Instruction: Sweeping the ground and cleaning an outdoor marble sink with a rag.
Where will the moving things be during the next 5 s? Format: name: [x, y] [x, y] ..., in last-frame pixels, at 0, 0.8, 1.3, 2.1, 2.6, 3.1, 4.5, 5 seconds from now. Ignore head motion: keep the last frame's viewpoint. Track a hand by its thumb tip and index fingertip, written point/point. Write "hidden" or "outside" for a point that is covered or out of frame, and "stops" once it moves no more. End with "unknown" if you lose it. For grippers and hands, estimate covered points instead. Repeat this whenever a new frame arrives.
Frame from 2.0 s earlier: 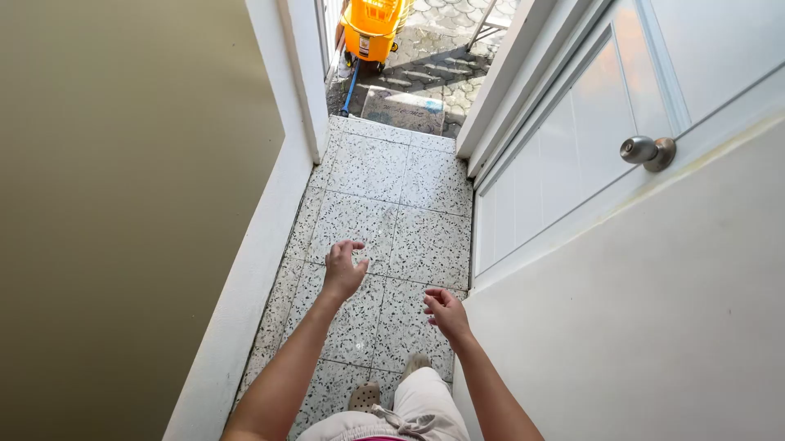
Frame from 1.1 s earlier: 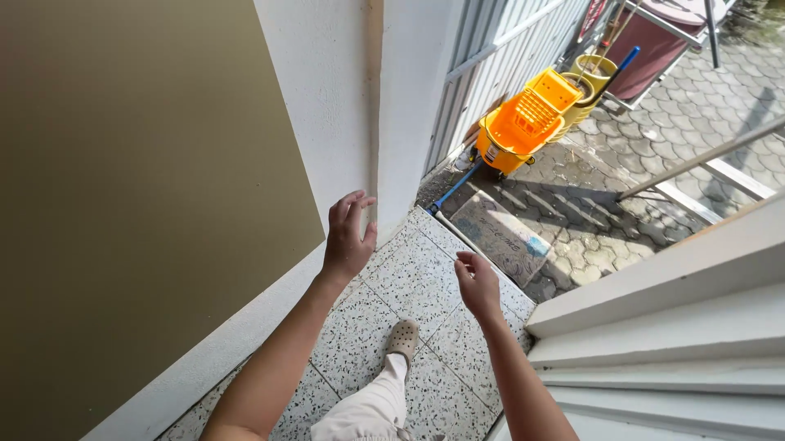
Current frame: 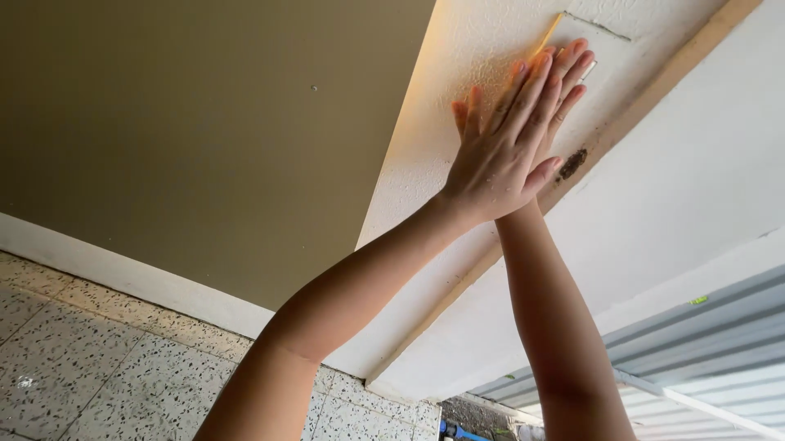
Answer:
left hand: [561, 163]/[550, 81] [514, 163]/[526, 133] [390, 423]/[405, 407] outside outside outside outside outside
right hand: [465, 92]/[554, 52] [428, 205]/[453, 175] outside outside outside outside outside outside

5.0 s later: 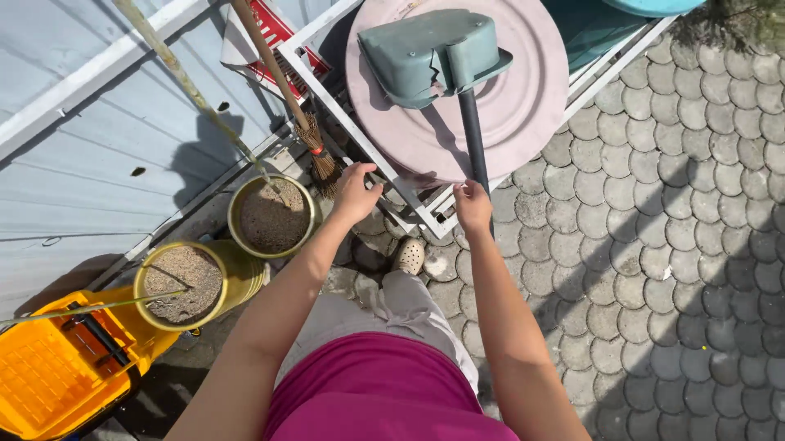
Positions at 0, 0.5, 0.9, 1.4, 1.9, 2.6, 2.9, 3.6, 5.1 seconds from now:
stick broom with wooden handle: [285, 88] [285, 88] [283, 94] [319, 106] [332, 115] outside outside outside outside
blue-green dustpan with long black handle: [448, 67] [447, 65] [438, 68] [456, 105] [475, 144] [340, 321] [249, 434] outside outside
left hand: [381, 187]/[373, 168] [391, 168]/[380, 150] [274, 45]/[213, 23] [307, 30]/[288, 23] [358, 150]/[334, 150] outside outside outside outside
right hand: [454, 187]/[462, 186] [467, 174]/[487, 162] [457, 188]/[468, 182] [466, 223]/[478, 220] [511, 254]/[522, 244] [442, 331]/[442, 313] [363, 393]/[347, 368] outside/[248, 432] outside

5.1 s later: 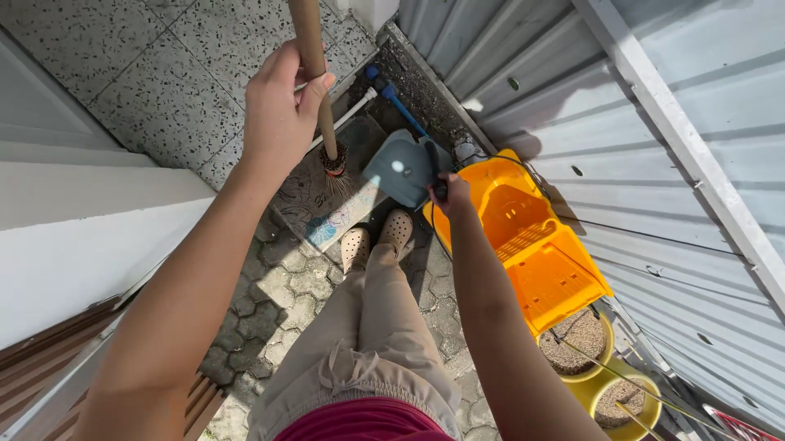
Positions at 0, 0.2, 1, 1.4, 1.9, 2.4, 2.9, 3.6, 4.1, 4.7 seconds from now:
stick broom with wooden handle: [323, 108] [364, 45] [474, 24] [414, 77] [467, 299] outside outside outside outside outside
blue-green dustpan with long black handle: [410, 169] [418, 152] [438, 142] [432, 167] [402, 299] outside outside outside outside outside
left hand: [329, 75]/[319, 60] [374, 23]/[367, 1] [476, 43]/[471, 27] [423, 94]/[422, 83] [444, 318]/[455, 308] outside outside outside outside outside
right hand: [442, 173]/[441, 177] [458, 148]/[456, 152] [443, 172]/[451, 154] [399, 217]/[411, 200] [367, 326]/[384, 319] outside outside outside outside outside

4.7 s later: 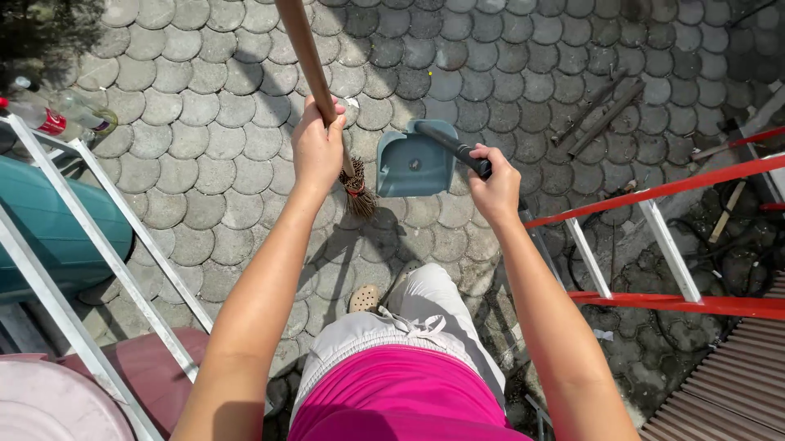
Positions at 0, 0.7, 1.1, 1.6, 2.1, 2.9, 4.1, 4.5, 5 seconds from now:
stick broom with wooden handle: [328, 113] outside outside outside outside outside outside outside outside
blue-green dustpan with long black handle: [417, 159] outside outside outside outside outside outside outside outside
left hand: [342, 116]/[333, 102] outside outside outside outside outside outside outside outside
right hand: [472, 167]/[477, 148] outside outside outside outside outside outside outside outside

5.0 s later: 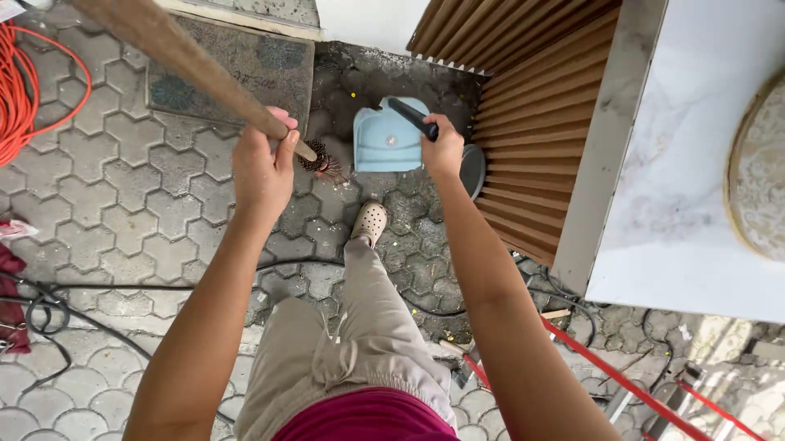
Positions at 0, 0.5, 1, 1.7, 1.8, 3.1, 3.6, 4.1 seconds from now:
stick broom with wooden handle: [275, 127] [295, 70] [426, 39] [470, 12] [456, 34] [442, 75] stops
blue-green dustpan with long black handle: [391, 135] [405, 110] stops
left hand: [295, 132]/[285, 121] [324, 44]/[318, 36] [450, 32]/[437, 20] [501, 8]/outside [502, 11]/outside [477, 297]/[500, 270] [627, 367]/[649, 339] outside
right hand: [423, 136]/[428, 120] [436, 69]/[444, 60] [402, 87]/[417, 75] [446, 87]/[478, 66] [456, 101]/[485, 82] [455, 319]/[468, 321] [606, 361]/[611, 355] outside

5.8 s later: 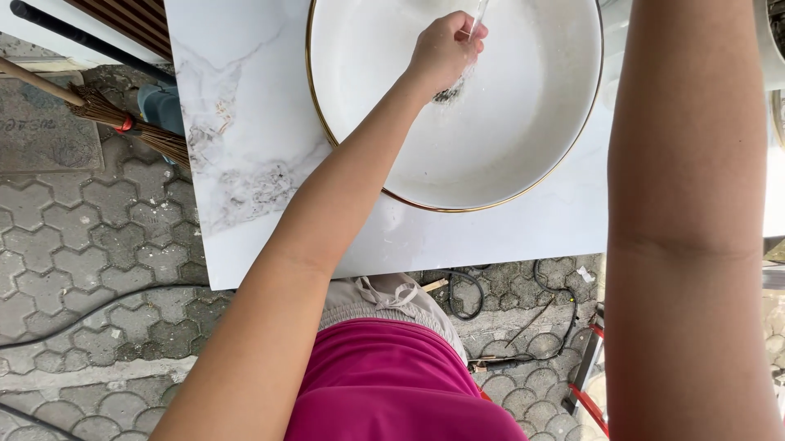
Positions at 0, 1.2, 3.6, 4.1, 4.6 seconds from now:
left hand: [478, 40]/[480, 37] [465, 62]/[449, 66] [506, 3]/[490, 26] [439, 80]/[419, 95] [433, 100]/[414, 116]
right hand: outside [379, 52]/[411, 21] unknown

